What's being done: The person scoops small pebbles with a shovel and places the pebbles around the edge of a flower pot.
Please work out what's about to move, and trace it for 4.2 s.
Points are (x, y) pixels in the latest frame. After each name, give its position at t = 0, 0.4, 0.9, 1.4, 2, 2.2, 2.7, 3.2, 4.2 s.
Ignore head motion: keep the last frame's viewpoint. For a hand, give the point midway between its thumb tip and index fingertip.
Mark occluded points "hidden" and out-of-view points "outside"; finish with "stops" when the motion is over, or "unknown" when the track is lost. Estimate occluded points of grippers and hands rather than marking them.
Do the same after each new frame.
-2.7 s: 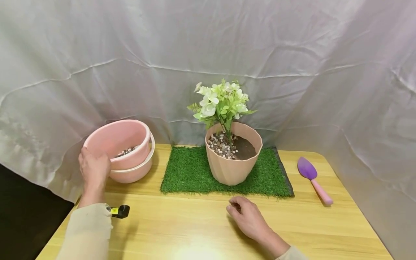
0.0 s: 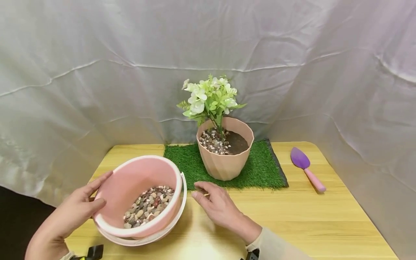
pink plastic bucket: (140, 199) (156, 201) (172, 202) (190, 202) (205, 204) (208, 205) stops
left hand: (110, 185) (128, 184) (146, 182) (161, 182) (176, 189) (179, 190) (183, 181) (191, 175) (194, 179)
right hand: (194, 187) (199, 184) (211, 183) (226, 178) (240, 173) (242, 173) (245, 174) (245, 174) (260, 174)

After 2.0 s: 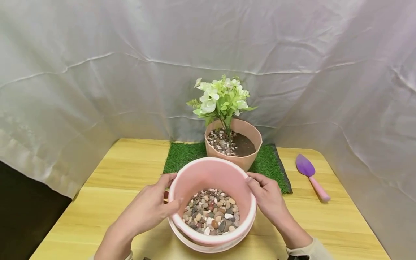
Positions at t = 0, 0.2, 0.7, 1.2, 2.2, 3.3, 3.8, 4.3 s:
left hand: (183, 186) (187, 187) (190, 179) (199, 174) (201, 178) stops
right hand: (247, 175) (249, 175) (252, 176) (252, 177) (266, 178) (318, 187) (317, 191) (326, 181)

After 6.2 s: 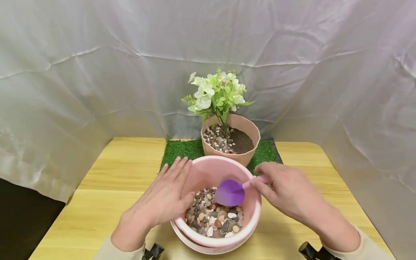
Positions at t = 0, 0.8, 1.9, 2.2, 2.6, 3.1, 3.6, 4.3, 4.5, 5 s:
purple shovel with pink handle: (246, 186) (243, 190) (233, 196) (236, 192) (242, 212) (232, 220) (228, 218) (232, 198) (240, 187) (234, 188)
right hand: (253, 180) (246, 187) (235, 191) (240, 194) (245, 215) (236, 222) (238, 223) (241, 201) (245, 191) (240, 191)

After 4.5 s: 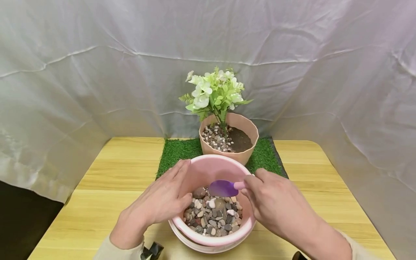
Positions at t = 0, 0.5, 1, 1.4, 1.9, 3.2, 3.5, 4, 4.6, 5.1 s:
purple shovel with pink handle: (239, 186) (233, 188) (223, 190) (221, 191) (219, 191) (226, 185) (227, 184) (243, 181) (265, 148) (264, 140)
large gray-brown pebble: (200, 193) (200, 193) (200, 193) (198, 191) (195, 195) (192, 182) (192, 182) (206, 174) (229, 136) (235, 132)
right hand: (244, 190) (238, 190) (227, 194) (226, 194) (222, 190) (241, 184) (244, 183) (261, 179) (282, 149) (276, 138)

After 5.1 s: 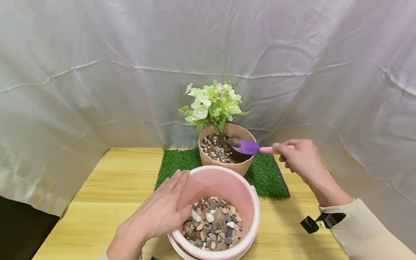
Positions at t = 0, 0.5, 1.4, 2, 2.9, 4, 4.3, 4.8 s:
purple shovel with pink handle: (262, 149) (261, 148) (259, 149) (250, 167) (237, 193) (238, 197) (235, 196) (226, 197)
right hand: (274, 148) (268, 145) (270, 147) (256, 169) (242, 197) (240, 198) (240, 198) (229, 200)

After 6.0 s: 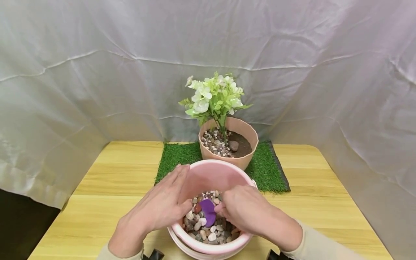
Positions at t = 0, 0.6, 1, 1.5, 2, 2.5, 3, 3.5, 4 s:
purple shovel with pink handle: (217, 208) (216, 209) (215, 205) (216, 205) (218, 205) (221, 206) (227, 207) (237, 204) (249, 193)
scoopful of small pebbles: hidden (198, 217) (195, 214) (194, 214) (192, 216) (193, 216) (196, 221) (205, 211) (216, 196)
right hand: (223, 211) (222, 212) (220, 210) (220, 206) (222, 206) (226, 204) (238, 201) (254, 197) (265, 189)

